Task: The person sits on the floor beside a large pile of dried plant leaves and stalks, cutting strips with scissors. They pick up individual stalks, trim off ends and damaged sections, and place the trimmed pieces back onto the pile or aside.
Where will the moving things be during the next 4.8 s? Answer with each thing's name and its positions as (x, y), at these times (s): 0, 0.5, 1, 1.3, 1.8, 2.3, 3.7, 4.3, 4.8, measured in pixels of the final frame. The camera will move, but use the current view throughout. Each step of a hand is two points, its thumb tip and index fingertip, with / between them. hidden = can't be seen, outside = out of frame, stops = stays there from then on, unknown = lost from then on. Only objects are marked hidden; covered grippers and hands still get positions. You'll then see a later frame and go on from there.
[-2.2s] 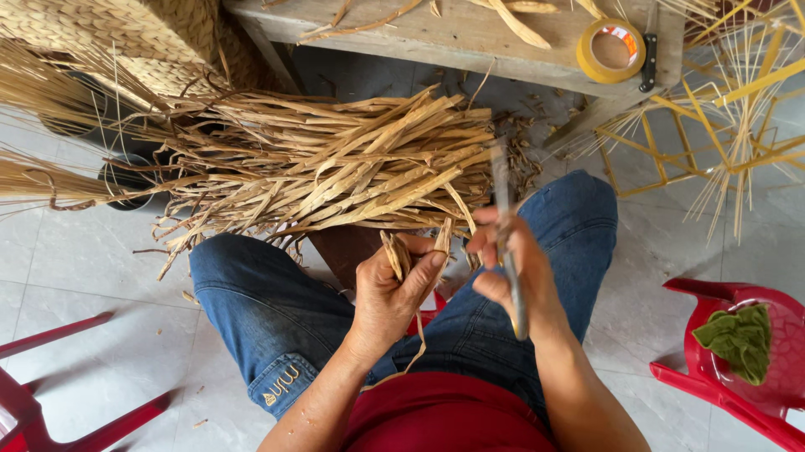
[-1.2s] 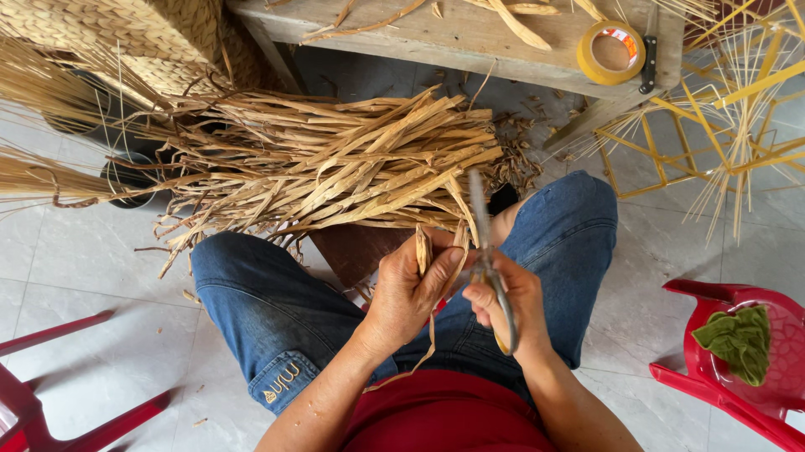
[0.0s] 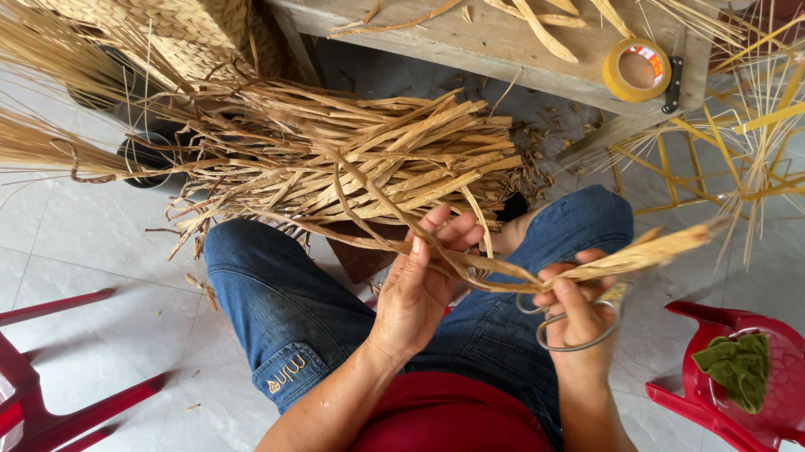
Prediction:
metal scissors: (609, 296) (603, 271) (566, 268) (582, 279) (521, 272) (558, 264) (401, 211) outside (497, 200)
small bunch of dried stalks: (503, 270) (388, 271) (408, 285) (409, 286) (412, 304) (413, 298) (285, 185) hidden hidden
left hand: (416, 244)/(446, 216) (398, 242)/(418, 221) (437, 278)/(454, 255) (440, 282)/(460, 260) (436, 301)/(465, 293) (438, 297)/(460, 290) (220, 206)/(241, 174) (297, 202)/(300, 188) (386, 138)/(383, 127)
right hand: (561, 284)/(581, 257) (567, 285)/(584, 257) (536, 308)/(555, 248) (559, 306)/(558, 275) (541, 319)/(499, 283) (555, 303)/(534, 251) (425, 228)/(413, 204) outside (474, 206)/(484, 188)

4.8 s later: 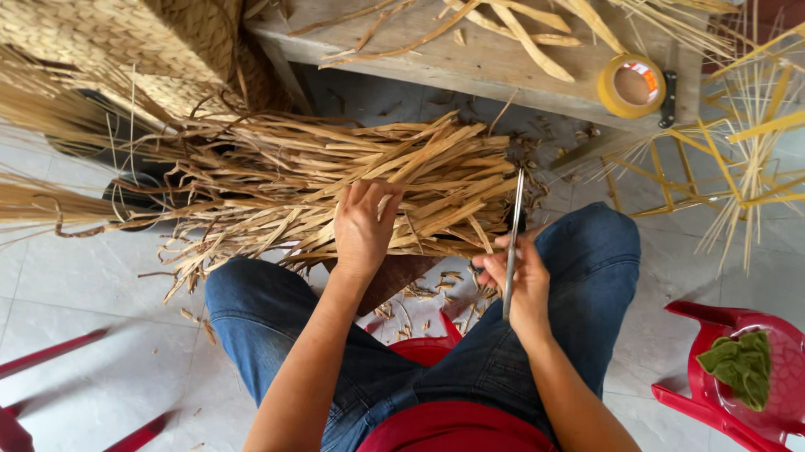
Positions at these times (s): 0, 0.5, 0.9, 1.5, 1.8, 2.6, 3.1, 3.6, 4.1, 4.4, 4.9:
metal scissors: (512, 249) (541, 260) (610, 270) (448, 260) (455, 246) (479, 244) (503, 246) (534, 323) (519, 326) (517, 335) (545, 337)
dried stalk: hidden (399, 194) (426, 245) (378, 181) (396, 160) (303, 199) (452, 293) (485, 310) (479, 325) (473, 339) (474, 371)
left hand: (397, 196)/(394, 186) (402, 200)/(392, 198) (433, 239)/(433, 231) (415, 198)/(408, 185) (410, 202)/(367, 168) (330, 198)/(322, 190) (454, 294)/(472, 279) (480, 311)/(489, 291) (490, 321)/(490, 310) (492, 326)/(493, 318) (530, 339)/(528, 331)
right hand: (489, 256)/(498, 236) (518, 264)/(527, 247) (557, 296)/(583, 259) (433, 272)/(445, 240) (438, 253)/(451, 220) (451, 240)/(462, 217) (477, 258)/(487, 226) (505, 371)/(525, 292) (487, 371)/(522, 305) (482, 386)/(520, 312) (507, 366)/(535, 319)

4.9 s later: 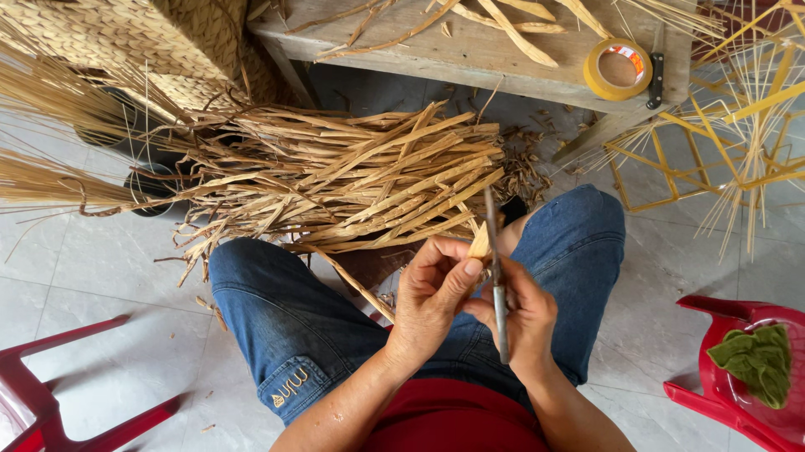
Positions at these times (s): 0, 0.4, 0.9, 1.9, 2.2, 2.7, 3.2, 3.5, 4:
metal scissors: (497, 274) (540, 269) (707, 288) (516, 275) (504, 313) (448, 248) (458, 200) (464, 173) (490, 222)
dried stalk: (421, 295) (412, 289) (502, 285) (434, 360) (426, 340) (369, 185) hidden hidden hidden
left hand: (472, 265)/(472, 259) (493, 286)/(489, 271) (381, 246)/(397, 233) (425, 282)/(429, 255) (376, 250)/(388, 234) (284, 236)/(294, 218) (364, 251)/(360, 242) (376, 228)/(370, 217) (398, 234)/(393, 230)
right hand: (461, 301)/(487, 257) (493, 283)/(511, 252) (660, 280)/(682, 260) (505, 310)/(514, 262) (484, 328)/(485, 283) (471, 262)/(458, 237) unknown

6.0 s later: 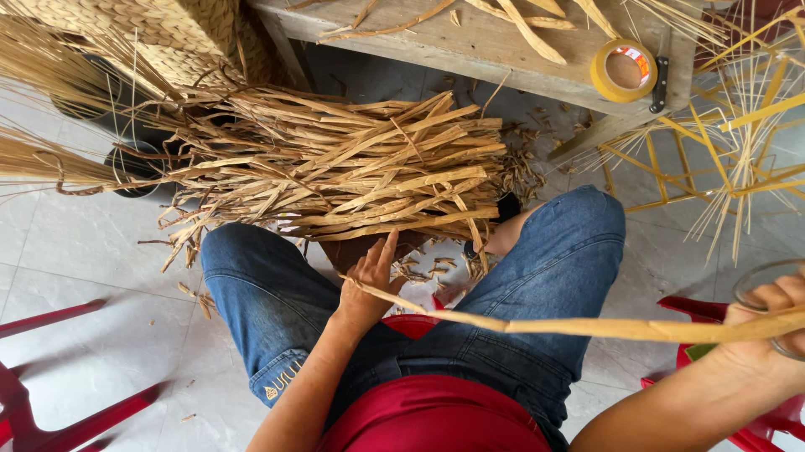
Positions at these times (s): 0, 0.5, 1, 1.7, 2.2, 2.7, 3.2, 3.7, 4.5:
metal scissors: (774, 301) (779, 303) (518, 214) (506, 231) (474, 267) (485, 264) (508, 267) (548, 261) (721, 294)
dried stalk: (566, 326) (526, 337) (444, 289) (407, 290) (420, 298) (442, 311) (467, 314) (473, 326) (521, 266)
left hand: (404, 283)/(392, 228) (342, 289)/(341, 261) (454, 332)/(445, 296) (416, 226)/(425, 216) (430, 234)/(436, 224) (463, 249)/(469, 234) (491, 252)/(495, 245) (518, 262)/(513, 260) (412, 254)/(443, 237)
right hand: outside outside (482, 248)/(505, 208) (477, 265)/(500, 213) (445, 309)/(470, 240) (452, 308)/(477, 237) (486, 320)/(501, 237) (521, 291)/(526, 255) (675, 269)/(720, 249)

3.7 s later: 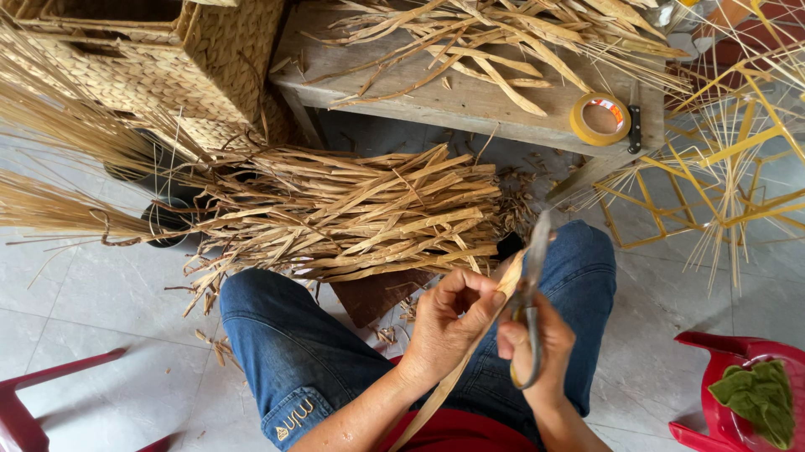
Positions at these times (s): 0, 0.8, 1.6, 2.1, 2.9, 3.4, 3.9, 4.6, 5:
metal scissors: (528, 295) (687, 319) (551, 268) (534, 285) (490, 246) (463, 222) (500, 233) (555, 214) (500, 240)
dried stalk: (463, 358) (506, 301) (416, 370) (420, 359) hidden hidden hidden hidden hidden
dried stalk: hidden hidden hidden hidden hidden hidden (388, 187) (415, 275) (388, 309)
left hand: (497, 296)/(494, 295) (408, 293)/(436, 278) (414, 322)/(427, 323) (398, 304)/(419, 308) (345, 283)/(348, 268) (401, 233)/(397, 217) (399, 189)/(396, 183) (441, 263)/(435, 255) (449, 278)/(441, 266)
right hand: (506, 324)/(509, 291) (643, 298)/(682, 278) (531, 298)/(542, 249) (523, 311)/(522, 283) unknown

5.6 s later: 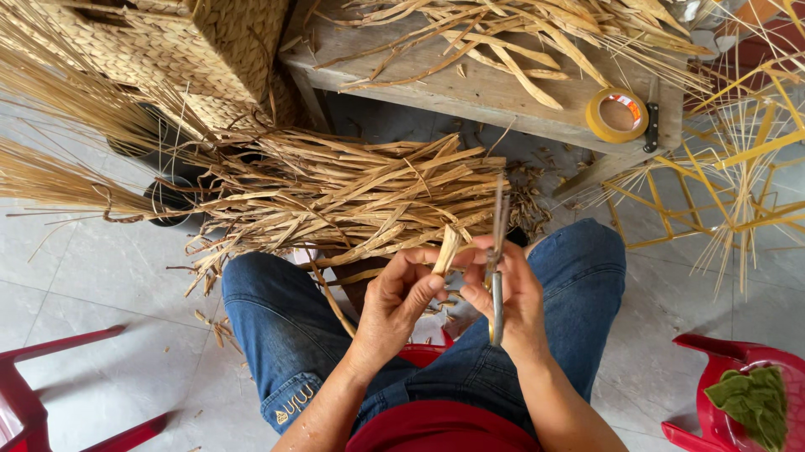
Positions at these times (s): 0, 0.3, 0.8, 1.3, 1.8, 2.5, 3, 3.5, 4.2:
metal scissors: (496, 261) (482, 264) (461, 265) (461, 260) (459, 251) (501, 247) (652, 265) (708, 284) (548, 282)
dried stalk: (396, 301) (400, 296) (399, 277) (404, 266) (408, 270) (411, 284) (521, 257) (505, 268) (441, 354)
left hand: (439, 281)/(444, 265) (430, 269)/(439, 265) (431, 250)/(420, 233) (430, 241)/(435, 223) (434, 231)/(440, 230) (477, 256)/(476, 243) (392, 236)/(419, 225) (336, 223)/(357, 201) (457, 269)/(467, 274)
right hand: (462, 291)/(476, 242) (457, 303)/(466, 246) (433, 296)/(449, 241) (435, 293)/(451, 235) (433, 283)/(455, 230) (464, 271)/(475, 250) (605, 260)/(626, 234) (663, 283)/(684, 273) (530, 317)/(552, 267)

